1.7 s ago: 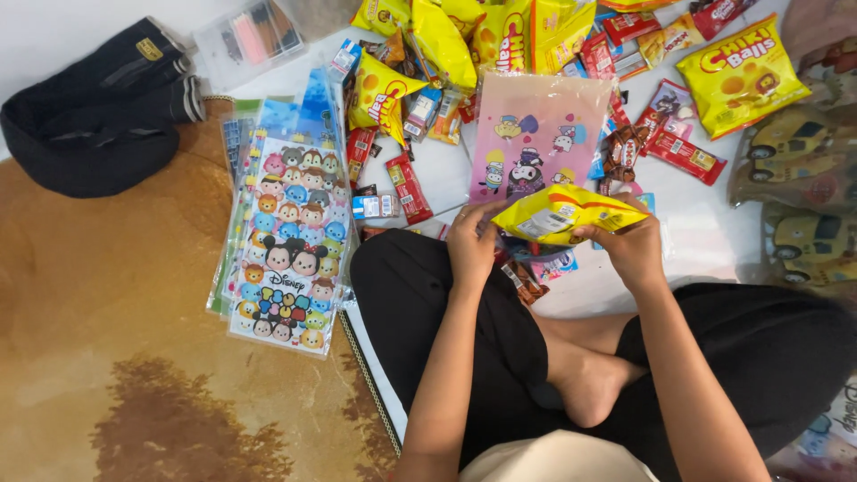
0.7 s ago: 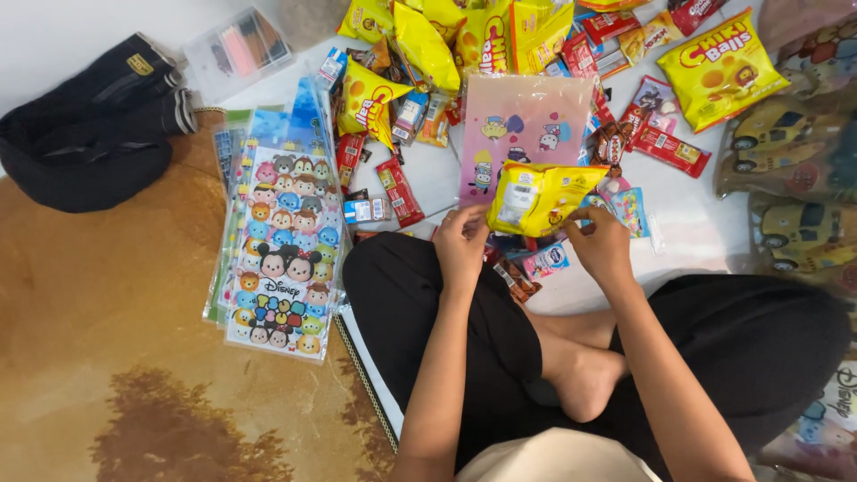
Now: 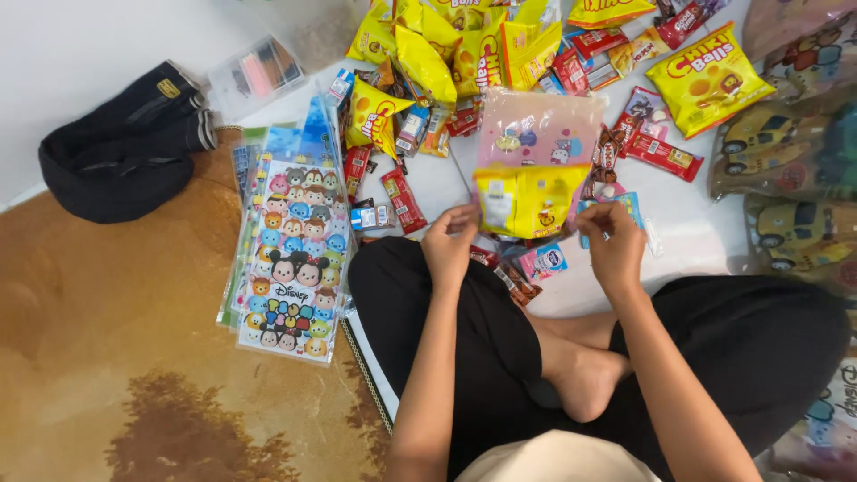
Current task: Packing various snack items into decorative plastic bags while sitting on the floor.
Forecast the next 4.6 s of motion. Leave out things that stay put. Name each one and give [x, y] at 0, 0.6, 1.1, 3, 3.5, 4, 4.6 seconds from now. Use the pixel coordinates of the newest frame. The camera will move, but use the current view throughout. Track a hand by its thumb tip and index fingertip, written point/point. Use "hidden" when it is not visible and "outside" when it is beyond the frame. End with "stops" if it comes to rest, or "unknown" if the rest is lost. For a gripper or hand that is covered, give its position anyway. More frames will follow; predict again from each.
pink cartoon plastic bag: [536, 154] [591, 218] [594, 242] hidden hidden hidden hidden
yellow Chiki Balls packet: [529, 201] [555, 204] [557, 232] hidden hidden hidden hidden
Disney Tsum Tsum plastic bag: [297, 254] [297, 254] [297, 254] [297, 254] [297, 254] [291, 273] [304, 277]
left hand: [476, 224]/[474, 207] [461, 191]/[446, 161] [494, 197]/[485, 165] [455, 257]/[454, 228] [398, 220]/[385, 202] [363, 215]/[344, 209] [355, 215]/[353, 226]
right hand: [582, 220]/[586, 218] [720, 162]/[744, 177] [724, 177]/[755, 189] unknown

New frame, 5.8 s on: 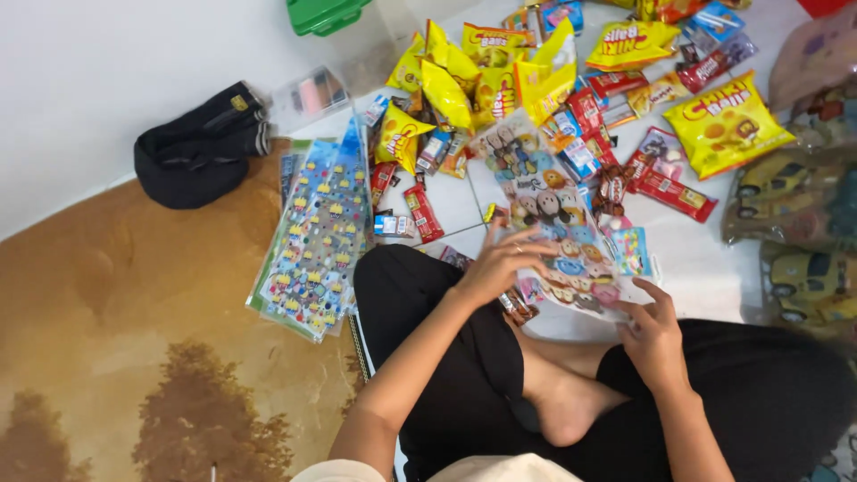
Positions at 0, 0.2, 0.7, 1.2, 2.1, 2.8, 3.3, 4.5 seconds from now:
Disney Tsum Tsum plastic bag: [549, 214] [559, 210] [574, 209] [578, 207] [625, 224] [614, 231] [619, 212] [632, 206]
left hand: [528, 267]/[544, 276] [518, 270]/[530, 269] [513, 285]/[523, 243] [515, 264]/[523, 271] [550, 267]/[564, 261] [531, 298]/[543, 278] [564, 282]/[594, 252] [671, 288]/[671, 253]
right hand: [623, 321]/[613, 304] [599, 318]/[601, 316] [580, 314]/[597, 305] [573, 306]/[581, 300] [596, 314]/[581, 295] [568, 313]/[566, 311] [663, 298]/[648, 276] [639, 287]/[649, 268]

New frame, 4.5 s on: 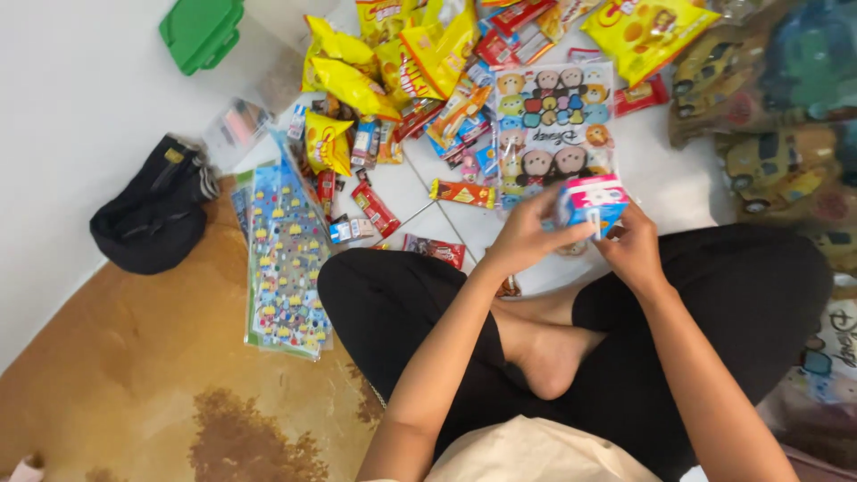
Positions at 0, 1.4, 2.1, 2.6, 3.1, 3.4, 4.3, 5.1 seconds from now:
pink and blue milk carton: [592, 205] [554, 211] stops
small pink candy packet: hidden [473, 176] [532, 177] [561, 191] hidden hidden hidden hidden
left hand: [591, 233]/[585, 197] [465, 175]/[471, 151] [544, 183]/[560, 166] [569, 204]/[585, 174] [476, 143]/[470, 115] [455, 147]/[451, 112] [554, 194]/[550, 183] [533, 186]/[519, 174]
right hand: [592, 227]/[596, 206] [582, 217]/[588, 173] [582, 216]/[589, 173] [580, 214]/[589, 167] [581, 217]/[589, 173] [581, 221]/[589, 178] [580, 218]/[588, 169] [583, 217]/[591, 171]

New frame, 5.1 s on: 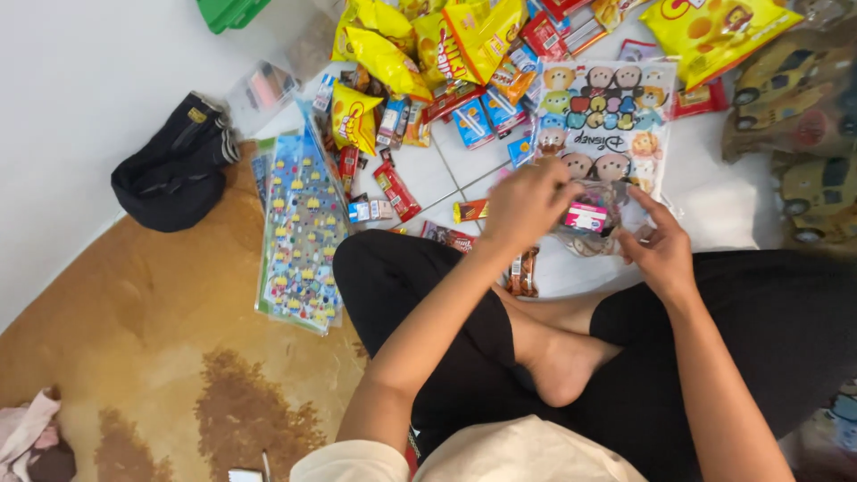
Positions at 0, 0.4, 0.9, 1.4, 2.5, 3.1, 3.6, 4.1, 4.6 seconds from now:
orange-red snack bar with yellow ends: [471, 210] [495, 209] [568, 220] [606, 230] [610, 218] stops
dark red snack packet: [449, 237] [449, 237] [449, 237] [449, 237] [495, 204] [574, 236] hidden hidden hidden
yellow Chiki Balls packet: [388, 63] [388, 63] [388, 63] [388, 63] [388, 63] [388, 63] [388, 63] [388, 63] [369, 45]
left hand: [571, 195]/[558, 181] [473, 218]/[471, 199] [561, 231]/[557, 202] [603, 233]/[610, 203] [517, 223]/[504, 211] [571, 241]/[577, 240] [568, 247]/[571, 240] [540, 176]/[515, 134] [405, 45]/[343, 47]

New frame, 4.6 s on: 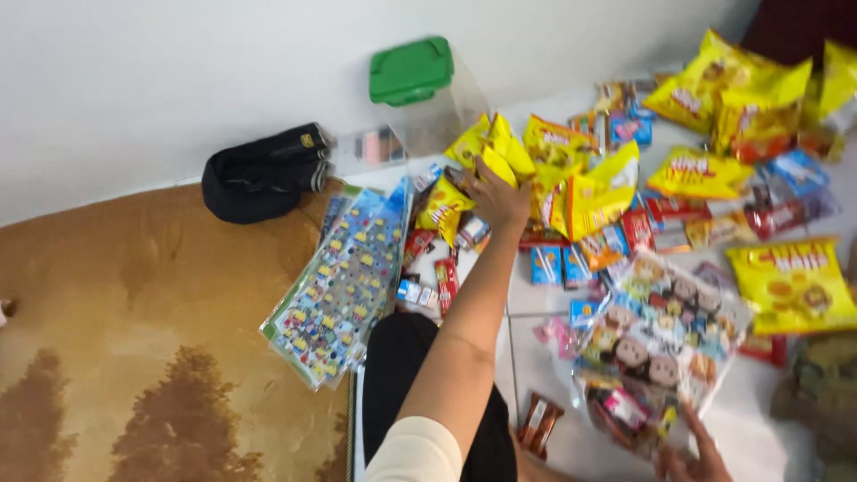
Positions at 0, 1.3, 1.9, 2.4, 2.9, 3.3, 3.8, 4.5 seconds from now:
Disney Tsum Tsum plastic bag: [656, 348] [665, 353] [672, 357] [670, 356] [727, 453] outside [625, 392] outside
yellow Chiki Balls packet: [498, 166] [649, 425] [664, 431] [668, 430] [696, 481] hidden hidden hidden
left hand: [529, 181]/[478, 159] [628, 429]/[639, 396] [620, 400]/[656, 383] [604, 376]/[601, 370] [620, 396]/[630, 391] [637, 430]/[639, 421] [603, 355]/[612, 327] [491, 352]/[497, 335]
right hand: [667, 448]/[686, 406] [660, 458]/[688, 414] [648, 460]/[693, 409] [675, 464]/[701, 411] outside/[837, 478] outside [628, 453]/[676, 418] outside

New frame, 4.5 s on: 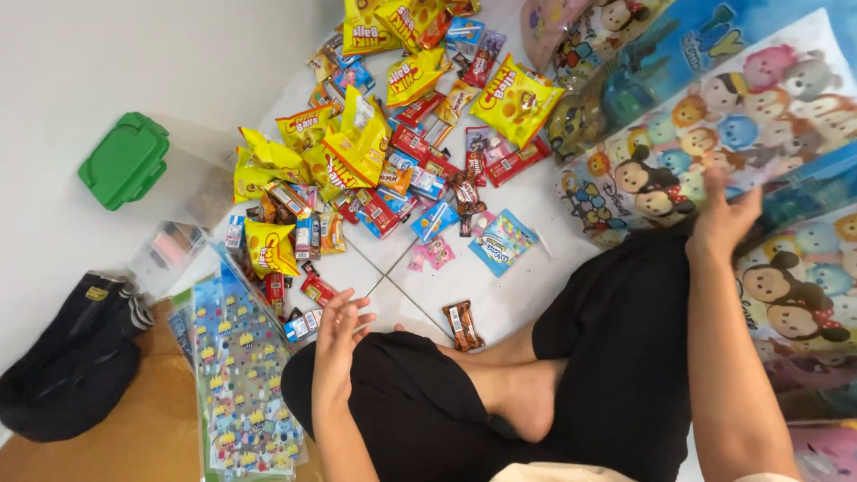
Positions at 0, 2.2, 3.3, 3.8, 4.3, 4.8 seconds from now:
Disney Tsum Tsum plastic bag: [696, 154] [616, 184] stops
clear bag with colorful dots and yellow prints: [244, 382] [345, 256] [412, 244] [428, 240] [431, 239] [411, 236]
left hand: [349, 308]/[353, 293] [408, 288]/[420, 296] [424, 295]/[423, 278] [445, 292]/[438, 289] [443, 324]/[408, 284] [422, 311]/[429, 302]
right hand: [716, 164]/[736, 160] [580, 261]/[589, 208] [498, 295]/[484, 284] [507, 279]/[518, 270] [501, 294]/[513, 282] [497, 286]/[494, 274]

